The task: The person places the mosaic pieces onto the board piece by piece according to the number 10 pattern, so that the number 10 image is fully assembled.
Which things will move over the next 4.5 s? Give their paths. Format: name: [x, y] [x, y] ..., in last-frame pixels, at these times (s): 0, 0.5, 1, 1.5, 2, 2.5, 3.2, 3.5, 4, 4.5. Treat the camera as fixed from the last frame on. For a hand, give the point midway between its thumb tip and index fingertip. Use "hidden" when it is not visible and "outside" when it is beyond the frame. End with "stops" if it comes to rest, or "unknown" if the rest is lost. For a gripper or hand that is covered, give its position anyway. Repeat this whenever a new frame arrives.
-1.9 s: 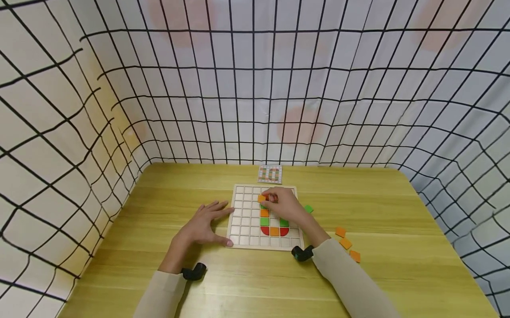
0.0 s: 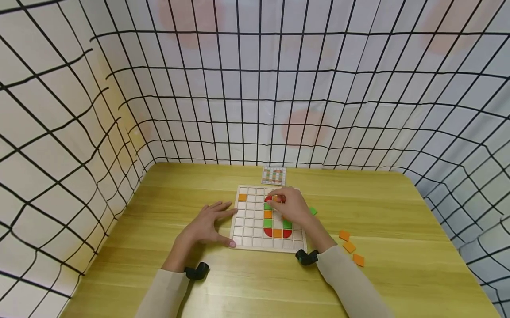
green square mosaic tile: [313, 212] [314, 212] [314, 212] [318, 210] [319, 210] [316, 206] [292, 200] [279, 199] [261, 197] [254, 197]
right hand: [271, 199] [301, 203] [318, 207] [321, 210] [323, 211] [320, 207] [295, 202] [283, 200] [264, 198] [257, 196]

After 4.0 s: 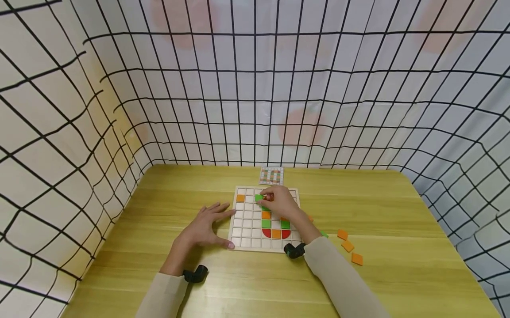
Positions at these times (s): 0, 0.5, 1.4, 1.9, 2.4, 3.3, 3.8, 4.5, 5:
green square mosaic tile: [259, 198] [252, 198] stops
orange square mosaic tile: [311, 219] [311, 219] [311, 219] hidden hidden [315, 217] [316, 217] [311, 212] [296, 207]
right hand: [262, 198] [255, 197] [254, 198] [270, 200] [296, 207] [318, 216] [321, 217] [316, 212] [299, 209]

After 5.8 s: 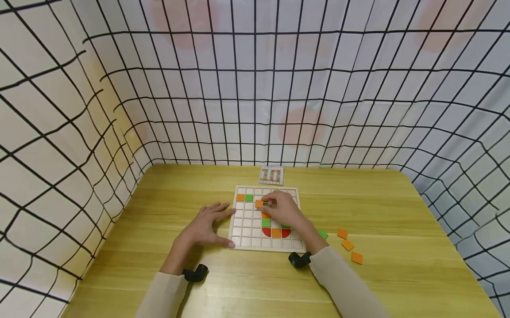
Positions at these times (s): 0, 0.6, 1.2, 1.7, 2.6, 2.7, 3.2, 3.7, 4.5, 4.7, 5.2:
orange square mosaic tile: [259, 204] [250, 204] stops
green square mosaic tile: [309, 230] [309, 230] [309, 230] [309, 230] [309, 230] [309, 230] [309, 230] [309, 228] [295, 213] [285, 210] [267, 210]
right hand: [264, 205] [255, 204] [254, 206] [266, 205] [303, 215] [305, 217] [312, 226] [313, 228] [299, 215] [290, 212] [272, 211]

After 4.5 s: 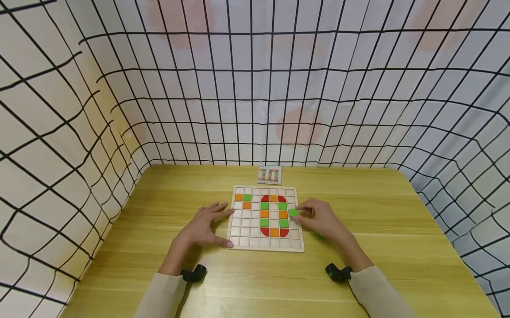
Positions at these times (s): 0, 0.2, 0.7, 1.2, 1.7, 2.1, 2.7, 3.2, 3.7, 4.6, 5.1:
green square mosaic tile: [293, 213] [283, 210] [266, 210] [250, 211] [247, 213] stops
right hand: [298, 214] [289, 212] [270, 211] [254, 212] [252, 213] [251, 213] [263, 213] [285, 213] [315, 216] [341, 222] [341, 227]

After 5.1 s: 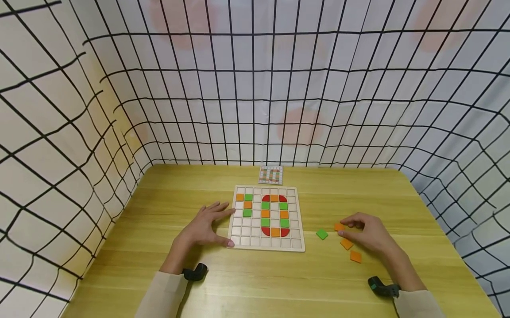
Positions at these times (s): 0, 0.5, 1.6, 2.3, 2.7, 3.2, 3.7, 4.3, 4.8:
orange square mosaic tile: [339, 227] [333, 220] [275, 214] [249, 220] stops
right hand: [342, 227] [336, 221] [279, 216] [252, 221] [250, 222] [253, 221] [278, 220] [307, 223] [322, 232]

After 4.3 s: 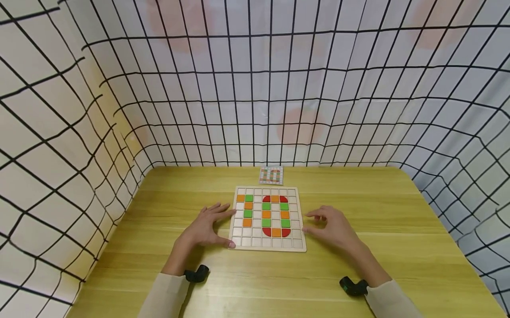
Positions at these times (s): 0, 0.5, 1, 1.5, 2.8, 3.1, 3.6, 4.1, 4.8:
green square mosaic tile: [323, 233] [323, 233] [323, 233] [322, 230] [264, 224] [253, 227] [249, 231] stops
right hand: [308, 222] [323, 231] [327, 234] [325, 231] [268, 225] [257, 227] [252, 231] [249, 232] [269, 226]

